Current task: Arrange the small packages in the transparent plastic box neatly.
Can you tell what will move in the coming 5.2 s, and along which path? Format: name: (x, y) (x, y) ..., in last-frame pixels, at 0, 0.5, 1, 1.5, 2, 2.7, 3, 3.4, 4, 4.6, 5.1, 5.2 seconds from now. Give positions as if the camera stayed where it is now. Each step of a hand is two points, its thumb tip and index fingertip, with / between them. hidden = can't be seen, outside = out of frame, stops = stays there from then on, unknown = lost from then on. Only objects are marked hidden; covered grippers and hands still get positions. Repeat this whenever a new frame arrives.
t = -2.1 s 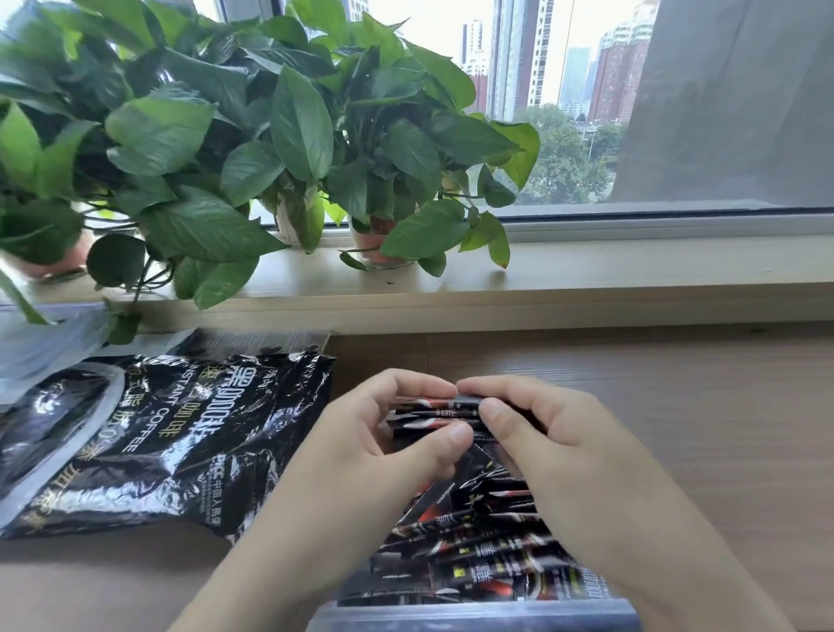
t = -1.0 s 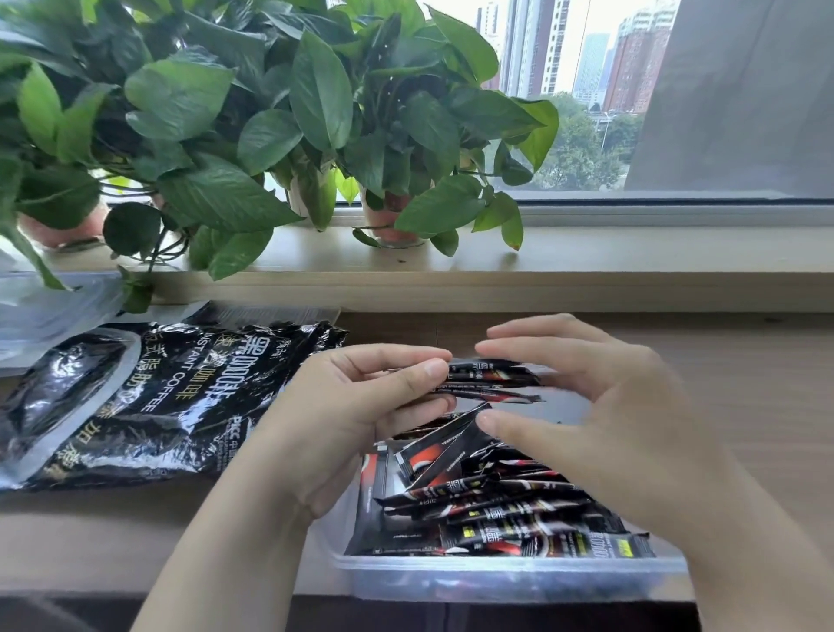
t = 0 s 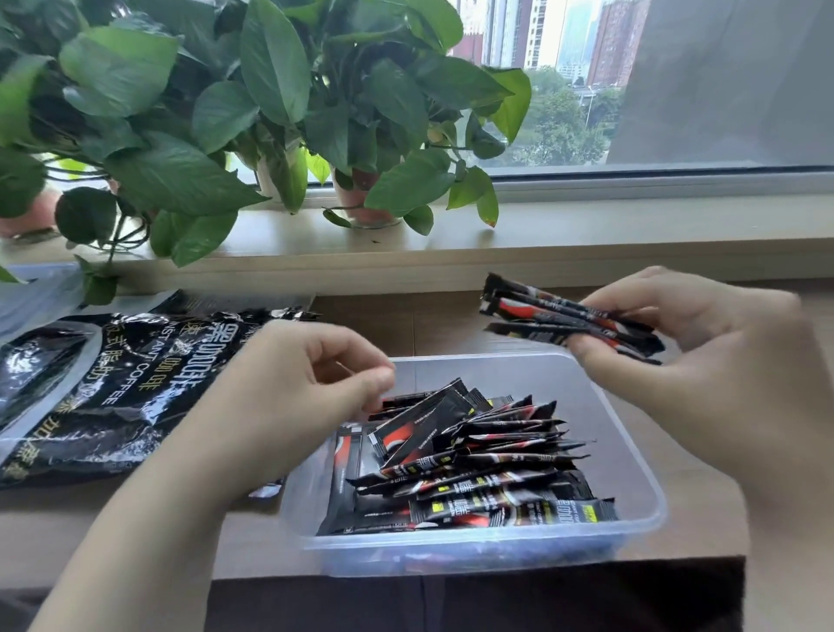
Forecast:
first bunch of black coffee sachets: (568, 319) (554, 338) (629, 312) (646, 319) (553, 362) (522, 373) (506, 388) (486, 381) (490, 387) (401, 433) (351, 463) (353, 470)
single black and red coffee sachet: (420, 420) (425, 435) (513, 410) (590, 432) stops
transparent plastic box: (476, 463) (476, 463) (476, 463) (476, 463) (476, 463) (476, 463) (476, 463) (482, 463) (499, 459) (519, 444) stops
left hand: (392, 373)/(393, 379) (402, 450)/(394, 444) (514, 395)/(488, 386) (474, 341)/(477, 369) (323, 429)/(351, 444) (342, 445)/(374, 485) (331, 449)/(355, 483) (335, 433)/(332, 471) (379, 424)/(366, 480) (329, 410)/(358, 413) (324, 454)/(371, 429) (320, 468)/(380, 439)
right hand: (571, 342)/(573, 316) (549, 355)/(543, 335) (615, 334)/(620, 314) (623, 342)/(632, 321) (540, 381)/(551, 371) (515, 387)/(520, 364) (501, 397)/(511, 387) (486, 389)/(499, 381) (490, 391)/(503, 396) (411, 441)/(431, 437) (361, 525)/(380, 443) (379, 531)/(380, 444)

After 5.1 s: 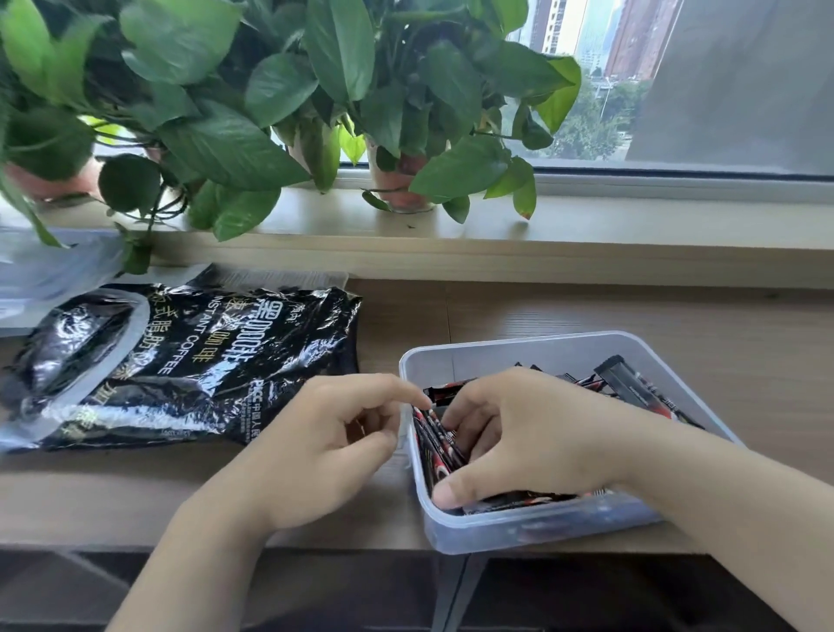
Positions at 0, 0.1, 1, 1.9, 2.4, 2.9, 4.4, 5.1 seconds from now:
first bunch of black coffee sachets: (439, 446) (441, 452) (443, 449) (417, 459) stops
left hand: (385, 435)/(433, 414) (382, 448)/(442, 424) (438, 428)/(411, 459) (424, 426)/(458, 449) unknown
right hand: (431, 505)/(435, 428) (447, 511)/(435, 429) (432, 478)/(449, 454) (488, 405)/(486, 410) (429, 459)/(457, 444) (437, 472)/(447, 456) (503, 410)/(483, 393) (486, 417)/(477, 393)

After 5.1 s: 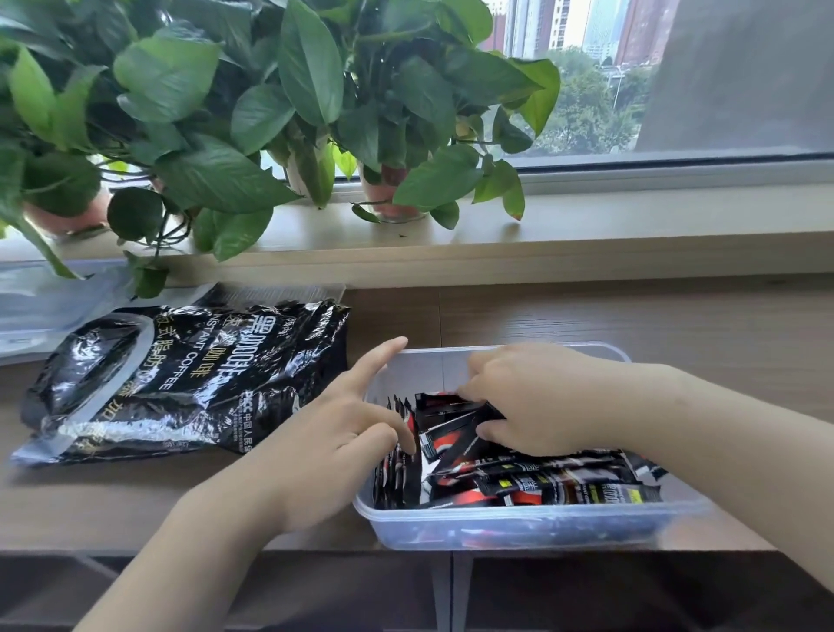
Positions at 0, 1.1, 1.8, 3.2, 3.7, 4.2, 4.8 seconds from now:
second bunch of black coffee sachets: (469, 437) (482, 423) (495, 400) (485, 338) (507, 339) (503, 333) (505, 343)
left hand: (389, 433)/(431, 457) (389, 430)/(430, 455) (403, 428)/(436, 458) (486, 372)/(480, 322) (492, 361)/(455, 333) (464, 356)/(465, 330) (453, 366)/(471, 334)
right hand: (467, 420)/(461, 397) (494, 420)/(470, 386) (510, 379)/(498, 374) (514, 328)/(506, 311) (532, 325)/(530, 317) (530, 325)/(530, 315) (534, 338)/(536, 316)

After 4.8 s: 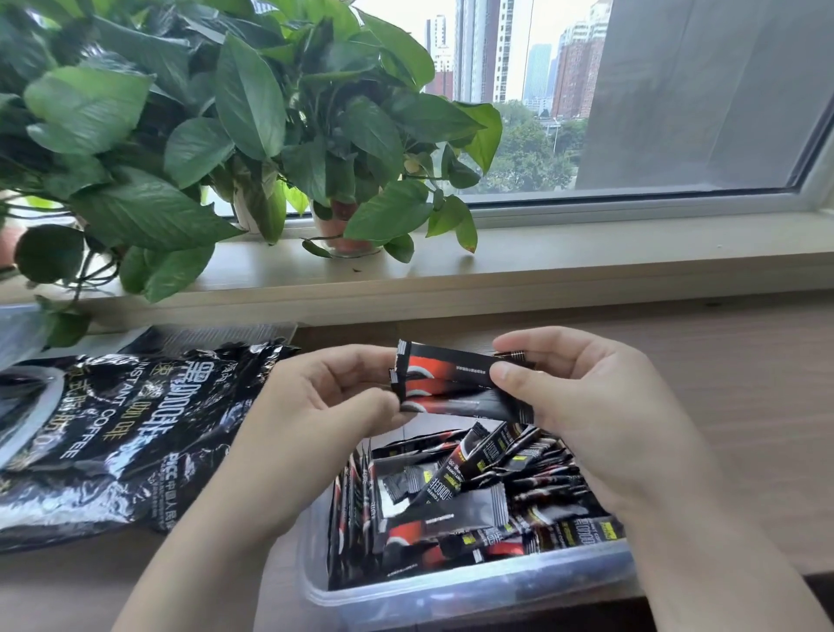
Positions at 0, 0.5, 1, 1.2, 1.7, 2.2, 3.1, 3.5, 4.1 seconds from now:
second bunch of black coffee sachets: (461, 379) (459, 383) (477, 360) (452, 373) (450, 364) (440, 360) (438, 371) (436, 383) (446, 436)
left hand: (407, 408)/(425, 372) (435, 421)/(424, 347) (377, 357)/(367, 339) (382, 360)/(381, 348) (388, 333)/(418, 340) (401, 374)/(415, 346) (390, 386)/(402, 361) (387, 400)/(400, 380) (394, 428)/(402, 419)
right hand: (491, 372)/(492, 349) (489, 383)/(486, 355) (521, 371)/(516, 345) (487, 381)/(489, 352) (476, 366)/(489, 311) (498, 348)/(488, 341) (484, 369)/(480, 349) (494, 384)/(481, 367) (438, 448)/(432, 429)

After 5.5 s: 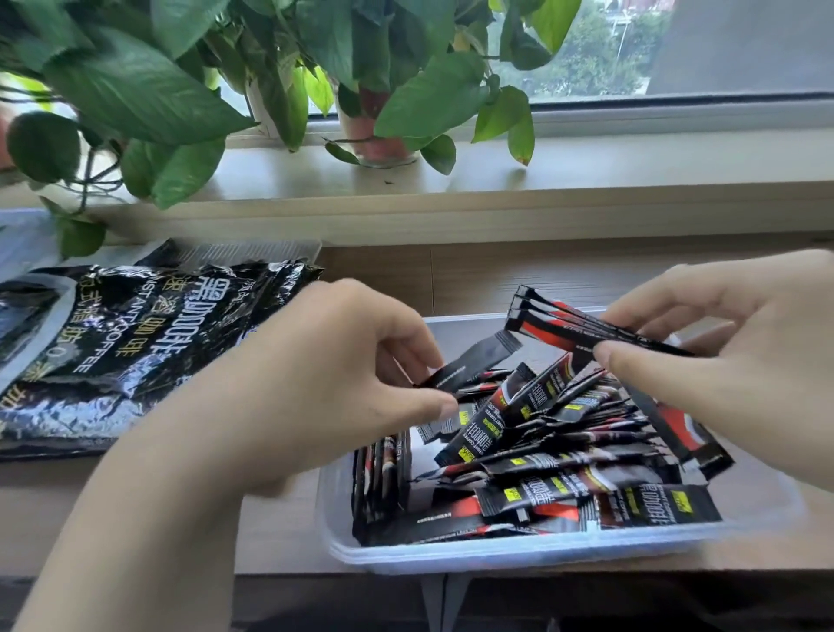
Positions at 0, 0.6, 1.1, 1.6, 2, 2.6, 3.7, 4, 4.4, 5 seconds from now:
second bunch of black coffee sachets: (593, 334) (522, 332) (494, 312) (495, 328) (500, 333) (494, 335) (479, 342) (478, 358) (476, 365) (470, 367)
left hand: (468, 408)/(449, 381) (495, 360)/(488, 320) (459, 311)/(470, 303) (464, 315)/(470, 301) (471, 331)/(483, 301) (467, 342)/(477, 321) (454, 369)/(467, 281) (436, 373)/(457, 327) (436, 376)/(452, 349) (433, 371)/(455, 342)
right hand: (592, 357)/(578, 310) (523, 347)/(504, 328) (532, 335)/(489, 293) (541, 322)/(502, 300) (536, 315)/(488, 315) (519, 340)/(486, 293) (529, 348)/(496, 302) (527, 356)/(488, 319) (507, 386)/(479, 336) (490, 387)/(500, 392)

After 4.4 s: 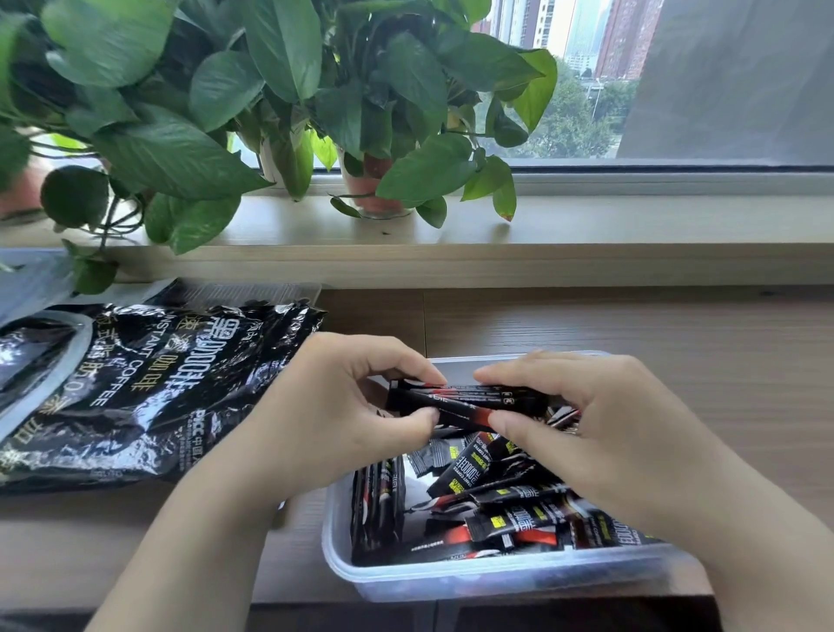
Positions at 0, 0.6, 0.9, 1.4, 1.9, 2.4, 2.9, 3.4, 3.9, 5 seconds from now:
second bunch of black coffee sachets: (467, 403) (461, 404) (467, 408) (487, 402) (453, 431) (429, 453) (407, 462) (409, 473) (399, 481) (401, 502)
left hand: (432, 412)/(446, 388) (429, 408)/(449, 381) (438, 420)/(458, 365) (328, 420)/(376, 419) (391, 463)/(391, 488) (386, 454)/(395, 483) (385, 453)/(385, 482) (375, 464)/(402, 467) (364, 474)/(417, 459) (374, 494)/(437, 493)
right hand: (494, 421)/(469, 377) (479, 422)/(488, 427) (481, 428)/(488, 429) (494, 424)/(516, 427) (466, 439)/(511, 426) (440, 470)/(470, 458) (381, 483)/(427, 461) (399, 493)/(415, 452) (395, 509)/(418, 469) (471, 550)/(452, 499)

